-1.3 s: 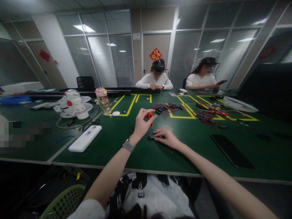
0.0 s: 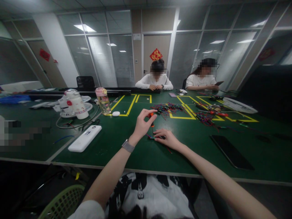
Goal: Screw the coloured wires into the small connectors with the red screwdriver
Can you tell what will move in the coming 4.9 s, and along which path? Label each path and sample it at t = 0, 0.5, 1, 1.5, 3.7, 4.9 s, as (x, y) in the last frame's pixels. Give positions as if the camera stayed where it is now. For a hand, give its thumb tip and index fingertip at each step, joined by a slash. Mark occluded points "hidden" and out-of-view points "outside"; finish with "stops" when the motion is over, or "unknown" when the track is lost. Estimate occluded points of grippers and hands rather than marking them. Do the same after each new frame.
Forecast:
right hand: (155, 140)/(153, 138) (155, 140)/(153, 138) (155, 140)/(153, 138) (154, 135)/(153, 131) (155, 127)/(155, 126) (156, 127)/(156, 127)

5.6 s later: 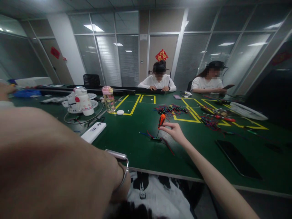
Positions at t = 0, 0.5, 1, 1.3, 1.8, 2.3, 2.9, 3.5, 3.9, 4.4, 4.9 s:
right hand: (160, 128)/(159, 128) (159, 128)/(158, 128) (156, 141)/(156, 139) stops

